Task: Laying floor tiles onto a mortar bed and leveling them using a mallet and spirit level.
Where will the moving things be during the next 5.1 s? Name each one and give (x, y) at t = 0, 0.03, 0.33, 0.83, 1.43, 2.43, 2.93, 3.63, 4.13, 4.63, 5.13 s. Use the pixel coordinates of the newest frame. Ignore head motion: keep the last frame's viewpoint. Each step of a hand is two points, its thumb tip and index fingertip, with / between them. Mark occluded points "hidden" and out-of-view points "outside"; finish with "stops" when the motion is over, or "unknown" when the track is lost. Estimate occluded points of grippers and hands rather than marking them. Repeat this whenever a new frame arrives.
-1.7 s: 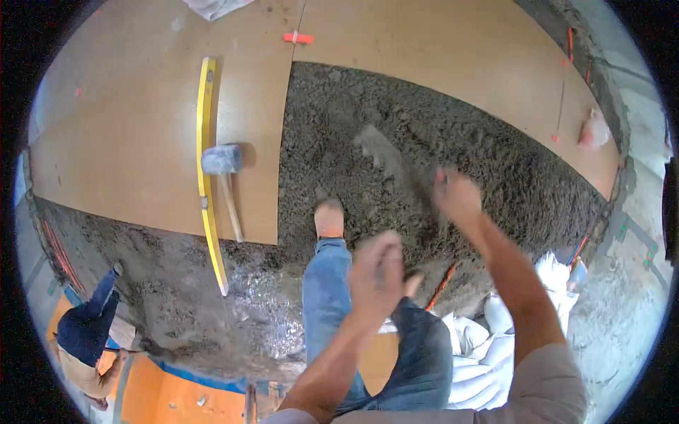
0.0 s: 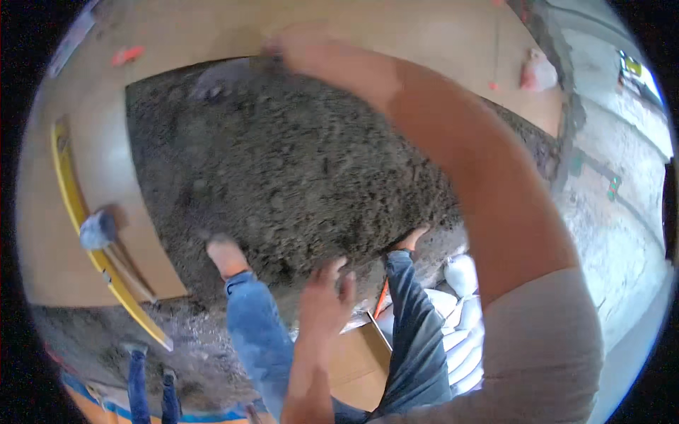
notched trowel with red handle: (242, 74) (240, 74) (383, 72) (471, 94) (476, 141) (456, 89) (362, 63) (212, 103) (223, 99) (260, 163) (224, 106)
left hand: (347, 278)/(338, 263) (349, 278)/(340, 263) (368, 273)/(361, 258) (373, 274)/(368, 263) (357, 273)/(350, 264) (366, 279)/(360, 268) (371, 286)/(364, 272) (364, 298)/(358, 282) (365, 297)/(356, 281) (356, 288)/(348, 275) (347, 287)/(339, 272)
right hand: (302, 56)/(278, 49) (296, 53)/(274, 47) (409, 64)/(400, 58) (491, 94)/(490, 88) (486, 148)/(479, 149) (460, 102)/(449, 92) (369, 83)/(355, 73) (232, 110)/(218, 120) (221, 105)/(211, 113) (280, 164)/(275, 165) (255, 142)/(254, 120)

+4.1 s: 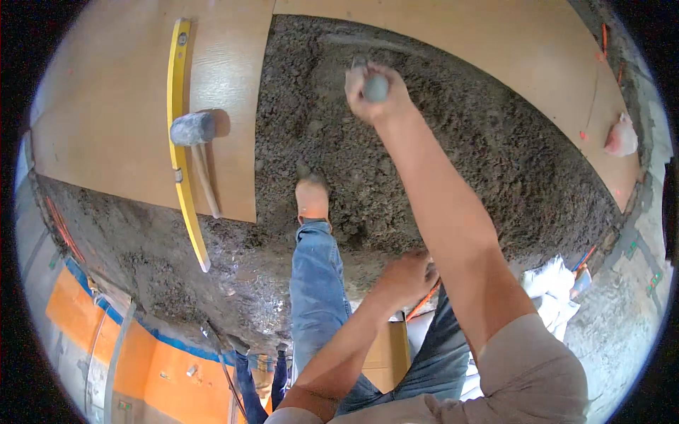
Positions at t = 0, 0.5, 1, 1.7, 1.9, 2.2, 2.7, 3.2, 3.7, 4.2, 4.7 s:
notched trowel with red handle: (373, 58) (391, 122) (379, 62) (371, 12) (387, 51) (323, 23) (349, 49) (346, 55) (351, 40) (327, 31) (371, 46)
left hand: (434, 275)/(429, 260) (433, 262)/(428, 250) (430, 256)/(424, 242) (423, 242)/(418, 228) (424, 243)/(419, 230) (426, 246)/(421, 230) (424, 240)/(420, 226) (417, 239)/(415, 222) (417, 237)/(412, 223) (415, 237)/(413, 225) (422, 246)/(416, 234)
right hand: (371, 62)/(359, 65) (408, 129)/(403, 129) (401, 100)/(401, 84) (385, 50)/(385, 49) (395, 86)/(388, 81) (352, 51)/(347, 51) (378, 79)/(379, 75) (376, 84)/(374, 80) (377, 74)/(374, 73) (347, 64)/(345, 61) (384, 88)/(378, 80)

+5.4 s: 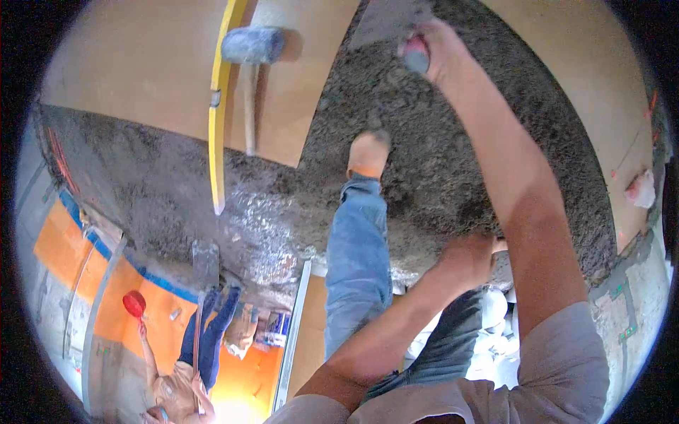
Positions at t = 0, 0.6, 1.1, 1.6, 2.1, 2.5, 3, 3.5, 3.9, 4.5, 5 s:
notched trowel with red handle: (395, 23) (299, 170) (383, 149) (448, 205) (447, 151) (447, 104) (496, 204) (493, 153) (493, 131) (530, 112) (555, 151)
left hand: (492, 259)/(488, 245) (506, 284)/(507, 269) (480, 288)/(478, 280) (483, 272)/(481, 260) (492, 247)/(496, 236) (479, 234)/(481, 224) (480, 245)/(485, 235) (483, 234)/(485, 224) (479, 216)/(480, 207) (476, 215)/(480, 205) (482, 222)/(483, 212)
right hand: (411, 18)/(403, 20) (299, 192)/(305, 185) (399, 181)/(403, 174) (439, 223)/(441, 217) (443, 194)/(446, 193) (439, 141)/(439, 139) (488, 221)/(492, 217) (485, 186)/(486, 183) (490, 161)/(486, 164) (500, 119)/(499, 122) (532, 157)/(533, 156)

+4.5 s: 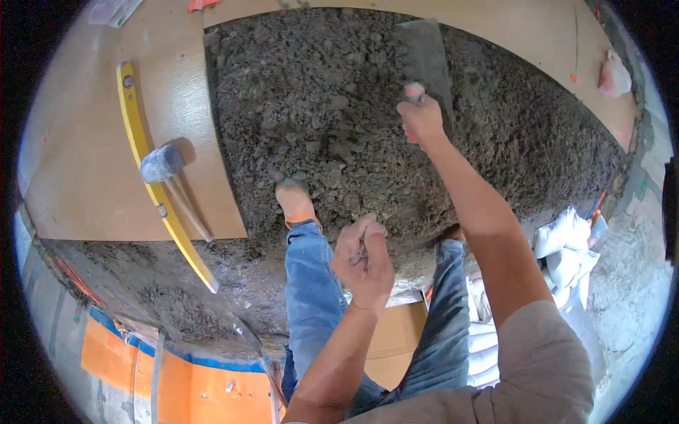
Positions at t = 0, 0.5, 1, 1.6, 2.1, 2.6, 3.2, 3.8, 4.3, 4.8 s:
notched trowel with red handle: (424, 74) (488, 94) (325, 88) (336, 84) (282, 72) (258, 61) (271, 64) (266, 35) (388, 51) (281, 51)
left hand: (373, 230)/(372, 219) (394, 231)/(392, 219) (353, 229)/(350, 217) (315, 228)/(312, 215) (299, 231)/(295, 218) (288, 230)/(286, 218) (284, 225)/(286, 213) (286, 215)/(288, 205) (309, 209)/(311, 199) (307, 215)/(306, 203)
right hand: (393, 104)/(399, 105) (464, 116)/(466, 114) (308, 128)/(314, 126) (306, 124)/(312, 129) (259, 113)/(269, 112) (248, 100)/(257, 98) (295, 97)/(302, 82) (290, 14)/(298, 8) (426, 66)/(420, 61) (288, 67)/(295, 62)

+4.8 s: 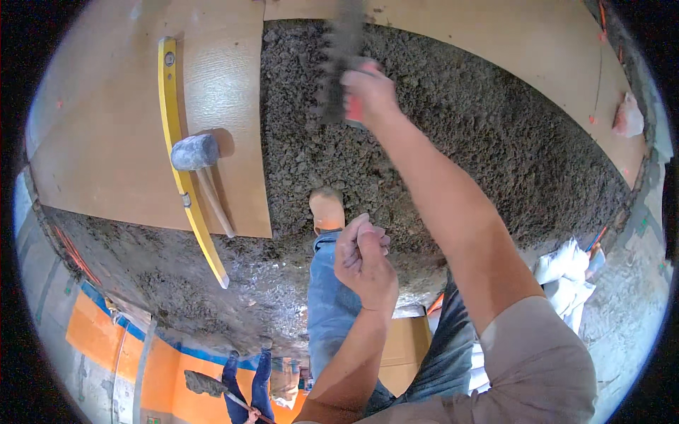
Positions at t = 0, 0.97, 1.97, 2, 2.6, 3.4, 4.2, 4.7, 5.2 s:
notched trowel with red handle: (344, 61) (330, 129) (340, 81) (340, 80) (364, 79) (415, 111) (456, 120) (455, 131) (446, 271)
left hand: (365, 228)/(363, 217) (355, 239)/(355, 228) (351, 240)/(351, 228) (352, 240)/(351, 227) (351, 235)/(352, 223) (368, 226)/(369, 217) (388, 220)/(389, 212) (412, 227)/(412, 219) (410, 226)/(408, 220)
right hand: (348, 79)/(354, 75) (316, 170)/(325, 167) (331, 118)/(339, 116) (330, 115)/(339, 113) (345, 127)/(353, 130) (418, 153)/(423, 144) (428, 156)/(432, 153) (448, 169)/(453, 162) (432, 297)/(435, 296)

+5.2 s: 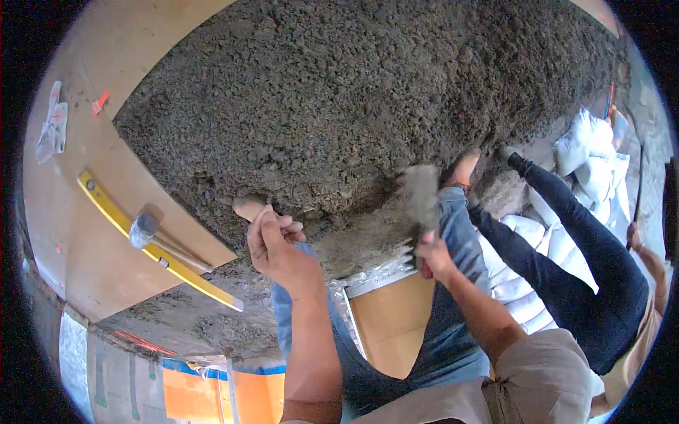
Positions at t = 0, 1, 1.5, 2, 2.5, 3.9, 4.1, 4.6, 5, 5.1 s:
notched trowel with red handle: (421, 214) (379, 137) (414, 150) (383, 81) (335, 40) (305, 54) (276, 53) (360, 9) (353, 11) (362, 5)
left hand: (264, 218)/(268, 208) (272, 210)/(276, 204) (282, 210)/(286, 205) (279, 208)/(283, 201) (276, 210)/(281, 209) (263, 209)/(268, 202) stops
right hand: (415, 250)/(418, 248) (385, 186)/(389, 187) (412, 168)/(414, 175) (389, 124)/(394, 128) (337, 57)/(346, 59) (286, 99)/(292, 93) (271, 99)/(278, 95) (352, 27)/(358, 29) (384, 28)/(390, 30) (373, 7)/(380, 11)

